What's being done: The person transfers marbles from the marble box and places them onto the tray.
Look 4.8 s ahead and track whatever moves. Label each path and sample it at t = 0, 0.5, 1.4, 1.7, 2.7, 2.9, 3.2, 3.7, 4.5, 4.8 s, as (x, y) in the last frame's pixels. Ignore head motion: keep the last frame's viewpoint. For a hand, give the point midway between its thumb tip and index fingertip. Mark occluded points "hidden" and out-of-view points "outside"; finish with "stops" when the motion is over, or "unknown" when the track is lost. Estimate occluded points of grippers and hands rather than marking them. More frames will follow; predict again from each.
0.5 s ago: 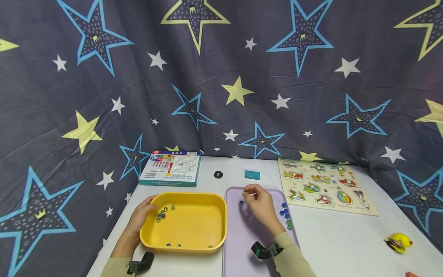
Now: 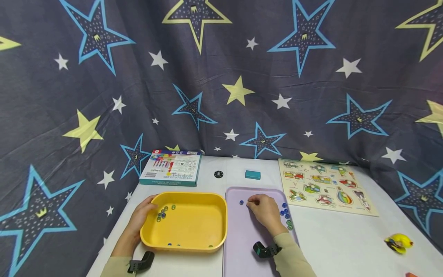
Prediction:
green glass marble: (248, 202) (259, 211) (284, 230) (284, 230) (284, 230) (284, 230) (284, 230) (284, 230) hidden hidden
blue glass marble: hidden hidden hidden hidden hidden hidden hidden (159, 224) (234, 190) (236, 196)
right hand: (254, 203) (255, 200) (189, 214) (173, 219) (162, 233) (161, 236) (159, 239) (170, 226) (242, 192) (244, 195)

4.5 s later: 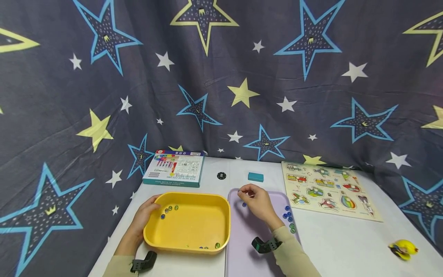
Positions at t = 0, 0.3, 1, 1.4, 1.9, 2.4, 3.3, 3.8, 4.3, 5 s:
blue glass marble: (239, 192) (241, 198) (248, 202) (265, 213) (290, 230) stops
green glass marble: hidden (177, 247) (177, 247) (177, 247) (177, 247) (177, 247) (177, 247) (163, 248) (164, 247) (191, 224)
right hand: (246, 193) (248, 197) (245, 203) (248, 191) (197, 212) (174, 235) (170, 242) (167, 247) (167, 247) (193, 225)

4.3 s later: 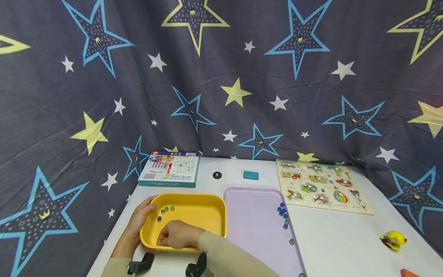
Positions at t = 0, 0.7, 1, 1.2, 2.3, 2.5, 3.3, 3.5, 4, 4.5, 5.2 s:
green glass marble: (159, 243) (184, 221) (217, 194) (229, 188) (239, 203) (239, 203) (282, 246) (298, 263) stops
right hand: (164, 247) (189, 224) (223, 199) (235, 192) (245, 204) (245, 205) (234, 195) (218, 204) (174, 236) (165, 240) (160, 246)

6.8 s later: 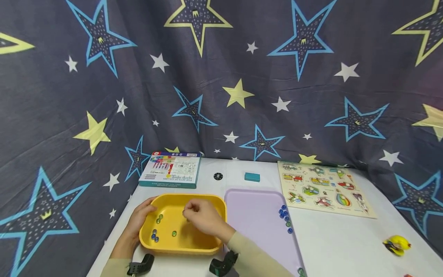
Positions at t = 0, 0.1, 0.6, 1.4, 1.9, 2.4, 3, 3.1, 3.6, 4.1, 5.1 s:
blue glass marble: (184, 212) (195, 206) (234, 196) (241, 206) stops
blue glass marble: hidden hidden hidden hidden hidden hidden (153, 239) (153, 239) (154, 242) (163, 241) (234, 192)
right hand: (190, 216) (200, 208) (239, 199) (249, 209) (249, 205) (216, 206) (170, 234) (167, 237) (163, 248) (167, 247) (237, 194)

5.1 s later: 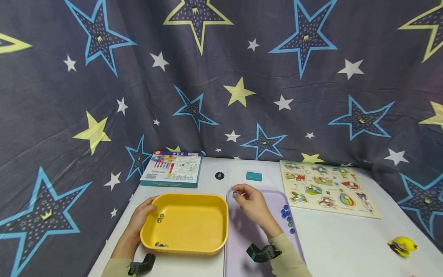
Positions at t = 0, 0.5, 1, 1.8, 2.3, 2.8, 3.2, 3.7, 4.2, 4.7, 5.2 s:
blue glass marble: (235, 192) (241, 198) (239, 202) (240, 200) (280, 215) stops
green glass marble: hidden hidden hidden hidden hidden hidden hidden (154, 242) (153, 242) (172, 226) (212, 203)
right hand: (238, 194) (247, 199) (244, 204) (245, 202) (210, 198) (167, 229) (163, 241) (163, 245) (161, 244) (177, 228) (216, 205)

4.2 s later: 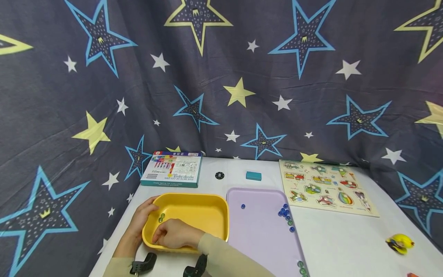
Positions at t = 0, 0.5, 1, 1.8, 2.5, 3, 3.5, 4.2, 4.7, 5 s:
green glass marble: (154, 241) (175, 224) (216, 200) (239, 201) (239, 204) (241, 206) (245, 209) stops
right hand: (162, 244) (178, 227) (217, 204) (245, 204) (245, 204) (229, 193) (170, 231) (162, 245) (168, 247) (171, 241)

